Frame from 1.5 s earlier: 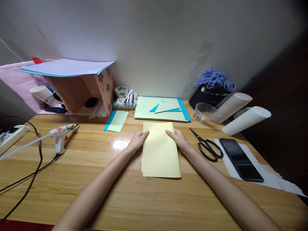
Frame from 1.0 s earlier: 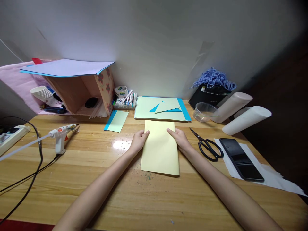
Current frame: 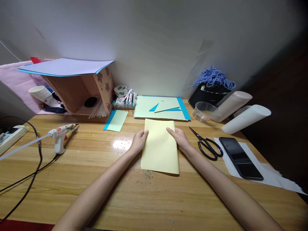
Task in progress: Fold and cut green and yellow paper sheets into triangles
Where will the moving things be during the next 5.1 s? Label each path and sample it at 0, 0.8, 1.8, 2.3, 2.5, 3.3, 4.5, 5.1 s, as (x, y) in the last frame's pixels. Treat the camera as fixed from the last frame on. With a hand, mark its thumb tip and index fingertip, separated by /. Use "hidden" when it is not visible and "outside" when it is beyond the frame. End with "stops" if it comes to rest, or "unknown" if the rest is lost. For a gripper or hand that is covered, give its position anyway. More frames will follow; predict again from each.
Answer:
yellow paper sheet: (160, 146) (159, 146) (156, 147) (156, 143) (156, 142) (155, 135) (158, 128) (155, 126)
right hand: (167, 129)/(166, 132) (167, 128)/(166, 131) (172, 126)/(173, 130) (168, 130)/(168, 135) (165, 132)/(167, 137) (166, 132)/(165, 137) (166, 134)/(162, 137) (166, 135)/(164, 140)

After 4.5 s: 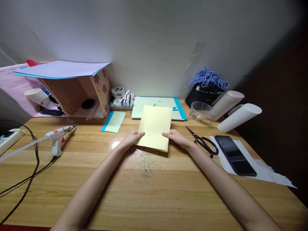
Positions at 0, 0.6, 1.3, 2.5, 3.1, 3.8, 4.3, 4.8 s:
yellow paper sheet: (155, 128) (152, 126) (152, 124) (153, 124) (162, 116) (159, 120) (156, 120) (152, 119)
left hand: (146, 133)/(145, 139) (145, 131)/(145, 136) (145, 131)/(147, 134) (146, 133)/(147, 133) (156, 138)/(155, 144) (158, 142)/(154, 150) (151, 134)/(152, 132) (148, 132)/(149, 133)
right hand: (162, 134)/(159, 137) (162, 135)/(161, 140) (163, 137)/(162, 144) (163, 140)/(163, 144) (158, 134)/(162, 147) (170, 124)/(171, 140) (173, 122)/(171, 136) (178, 120)/(172, 128)

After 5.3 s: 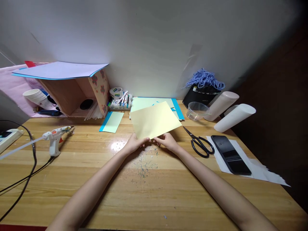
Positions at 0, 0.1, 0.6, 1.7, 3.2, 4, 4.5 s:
yellow paper sheet: (155, 121) (155, 120) (149, 118) (151, 121) (154, 121) stops
left hand: (150, 138)/(149, 139) (150, 138)/(149, 139) (144, 135)/(143, 138) (140, 132)/(140, 135) (138, 130)/(138, 134) (134, 130)/(133, 134) (131, 128)/(132, 132)
right hand: (154, 139)/(153, 141) (154, 138)/(155, 142) (161, 130)/(163, 134) (159, 132)/(157, 129) (163, 131)/(160, 127) (162, 132)/(160, 128) (165, 127)/(161, 127)

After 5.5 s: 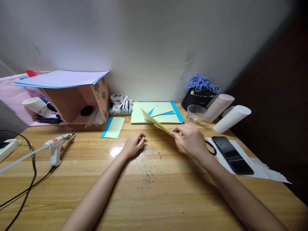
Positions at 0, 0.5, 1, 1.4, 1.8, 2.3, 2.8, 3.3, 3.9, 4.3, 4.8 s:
yellow paper sheet: (158, 124) (151, 134) (153, 137) (155, 136) (149, 148) (150, 149) (151, 150) (151, 149) (151, 149) (151, 147) (153, 143)
left hand: (143, 139)/(145, 138) (143, 136)/(144, 140) (140, 136)/(141, 132) (123, 132)/(124, 127) (120, 138)/(120, 133) (147, 133)/(149, 130) (147, 133)/(148, 129) (147, 133)/(148, 128) (148, 133)/(148, 128) (144, 131)/(145, 127) (150, 138)/(149, 128)
right hand: (174, 133)/(173, 135) (159, 146)/(163, 143) (159, 147)/(163, 141) (186, 150)/(184, 147) (172, 134)/(177, 138) (171, 129)/(176, 134) (173, 134)/(178, 137) (174, 133)/(180, 136) (174, 138)/(178, 139) (173, 136)/(174, 136) (173, 131)/(172, 127)

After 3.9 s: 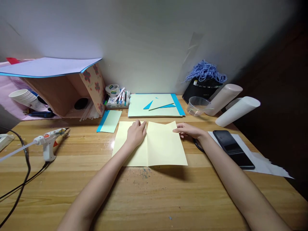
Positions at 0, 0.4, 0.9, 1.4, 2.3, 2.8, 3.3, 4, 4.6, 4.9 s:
yellow paper sheet: (149, 144) (148, 141) (151, 137) (153, 137) (174, 141) (177, 124) (165, 127) (158, 137) (157, 136) (160, 142)
left hand: (145, 127)/(146, 122) (141, 125)/(142, 121) (148, 132)/(146, 122) (147, 132)/(146, 122) (147, 132)/(146, 122) (149, 130)/(153, 128) (151, 130)/(154, 135) (152, 130)/(156, 139) (152, 132)/(152, 139) (154, 136)/(154, 143)
right hand: (173, 132)/(177, 133) (172, 130)/(173, 131) (172, 125)/(171, 121) (174, 129)/(171, 122) (183, 148)/(184, 138) (182, 138)/(183, 130) (172, 133)/(168, 130) (166, 144)/(159, 130) (162, 149)/(164, 128) (168, 137)/(163, 132)

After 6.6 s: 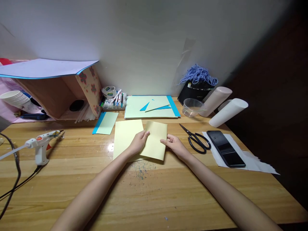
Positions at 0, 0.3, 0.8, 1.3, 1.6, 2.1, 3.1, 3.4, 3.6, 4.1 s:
yellow paper sheet: (155, 141) (156, 143) (157, 144) (158, 144) (156, 142) (158, 137) (157, 135) (157, 134) stops
right hand: (161, 140)/(159, 139) (163, 138)/(161, 135) (167, 133)/(165, 134) (172, 130)/(171, 136) (173, 130)/(168, 130) (166, 134)/(164, 137) (164, 135)/(166, 142) (163, 137)/(164, 142) (161, 141)/(160, 141) (161, 141)/(162, 144)

